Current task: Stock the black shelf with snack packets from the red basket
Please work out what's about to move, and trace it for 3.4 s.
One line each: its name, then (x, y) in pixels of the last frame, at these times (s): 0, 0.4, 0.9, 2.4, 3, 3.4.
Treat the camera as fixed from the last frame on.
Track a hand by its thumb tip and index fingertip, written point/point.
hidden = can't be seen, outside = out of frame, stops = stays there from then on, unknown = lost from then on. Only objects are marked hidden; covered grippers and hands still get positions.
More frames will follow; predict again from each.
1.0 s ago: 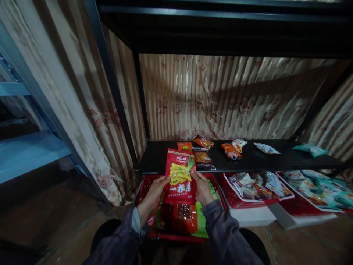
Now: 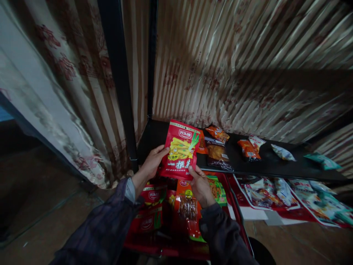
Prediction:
red snack packet with yellow sticks: (181, 150) (182, 141) (178, 144) (161, 125) stops
left hand: (172, 149)/(173, 148) (173, 155)/(171, 154) (167, 154)/(165, 153) (151, 133)/(153, 131) (151, 133)/(152, 130) (153, 135)/(156, 132)
right hand: (188, 167)/(188, 165) (189, 155)/(189, 154) (183, 157)/(183, 153) unknown

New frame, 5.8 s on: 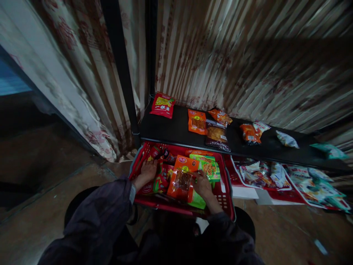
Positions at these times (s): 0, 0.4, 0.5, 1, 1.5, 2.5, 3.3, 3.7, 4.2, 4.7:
red snack packet with yellow sticks: (161, 181) (164, 169) (166, 171) (187, 154) (189, 155) (186, 161) (186, 154) (185, 151) (191, 152) (190, 157)
left hand: (154, 168)/(158, 162) (159, 162)/(163, 165) (163, 164)/(166, 168) (182, 138)/(180, 133) (194, 138)/(192, 139) (191, 135)/(190, 143) (193, 137)/(192, 142) (190, 134)/(189, 137) (193, 140)/(192, 141) (193, 137)/(192, 139)
right hand: (192, 178)/(189, 175) (177, 179)/(180, 167) (174, 178)/(178, 164) (200, 155)/(196, 154) (211, 148)/(206, 146) (213, 139)/(207, 144) (216, 139)/(210, 140) (206, 144)/(204, 140) (211, 140)/(208, 139) (212, 138)/(208, 139)

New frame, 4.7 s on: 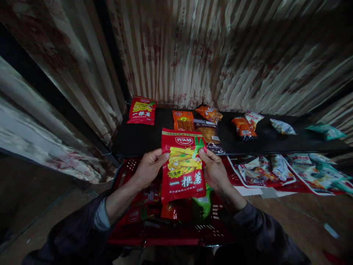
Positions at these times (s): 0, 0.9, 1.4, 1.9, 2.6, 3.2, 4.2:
red snack packet with yellow sticks: (183, 165) (183, 154) (187, 152) (177, 141) (181, 136) (179, 137) (167, 142)
left hand: (173, 154)/(175, 153) (172, 155)/(175, 151) (178, 165)/(180, 157) (171, 153)/(172, 148) (173, 159)/(173, 151) (173, 161)/(173, 153) (159, 147)/(163, 147)
right hand: (199, 150)/(196, 149) (196, 153)/(198, 150) (200, 151)/(202, 148) (193, 156)/(193, 151) (192, 155)/(193, 150) (188, 158)/(189, 150) (182, 163)/(182, 155)

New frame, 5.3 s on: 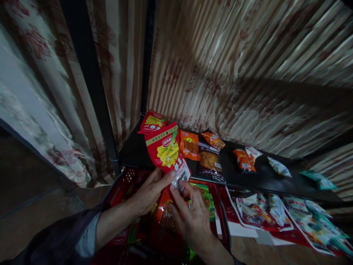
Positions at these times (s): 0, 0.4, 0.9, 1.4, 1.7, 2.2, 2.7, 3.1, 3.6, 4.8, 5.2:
red snack packet with yellow sticks: (168, 155) (167, 164) (176, 182) (180, 188) (180, 193) (185, 197) (179, 183) (181, 187) (174, 170) (179, 166) (185, 165)
left hand: (174, 170)/(177, 162) (165, 159)/(170, 160) (173, 170)/(178, 179) (177, 178)/(180, 189) (178, 183)/(182, 190) (180, 192)/(182, 199) (174, 176)/(176, 181) (175, 176)/(177, 183) (168, 162)/(168, 167) (178, 180)/(183, 173) (180, 190)/(184, 168)
right hand: (175, 203)/(171, 187) (191, 190)/(194, 175) (194, 180)/(189, 174) (200, 176)/(195, 178) (203, 175)/(197, 173) (207, 174)/(200, 173) (200, 177)/(197, 178) (201, 178)/(199, 183) (193, 181)/(188, 181) (183, 197)/(187, 174) (172, 234)/(195, 172)

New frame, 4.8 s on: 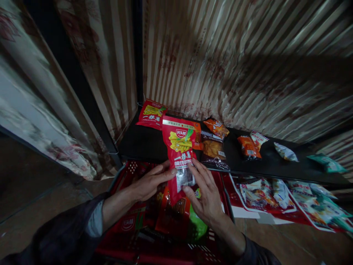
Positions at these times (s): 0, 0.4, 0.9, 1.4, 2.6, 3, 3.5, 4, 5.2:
red snack packet with yellow sticks: (180, 156) (186, 155) (198, 161) (185, 165) (175, 169) (179, 174) (181, 176) (187, 177) (181, 152)
left hand: (179, 171)/(184, 163) (181, 182)/(185, 158) (184, 184)/(190, 164) (169, 154)/(170, 154) (174, 158)/(172, 158) (180, 164)/(178, 167) (177, 161)/(178, 165) (181, 172)/(183, 169) (171, 156)/(173, 155)
right hand: (185, 188)/(189, 164) (175, 224)/(197, 162) (193, 185)/(193, 166) (198, 176)/(190, 175) (193, 173)/(189, 168) (198, 171)/(195, 164) (200, 168)/(199, 166) (205, 166)/(205, 165) (193, 174)/(194, 166)

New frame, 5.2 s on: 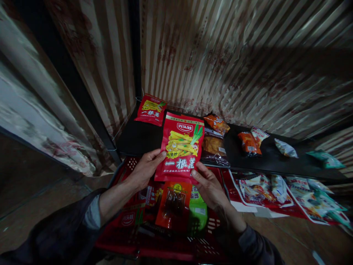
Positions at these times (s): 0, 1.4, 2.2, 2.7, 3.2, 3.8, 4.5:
red snack packet with yellow sticks: (180, 148) (174, 133) (149, 112) (147, 111) (147, 112) stops
left hand: (171, 153)/(172, 151) (162, 151)/(161, 140) (144, 136)/(144, 124) (143, 138)/(147, 127) (145, 141)/(151, 130) (144, 140)/(148, 129) (144, 140)/(149, 131)
right hand: (193, 170)/(194, 163) (182, 152)/(187, 149) (155, 125)/(162, 123) (154, 120)/(159, 119) (154, 125)/(163, 116) (145, 122)/(148, 110) (140, 117)/(146, 107)

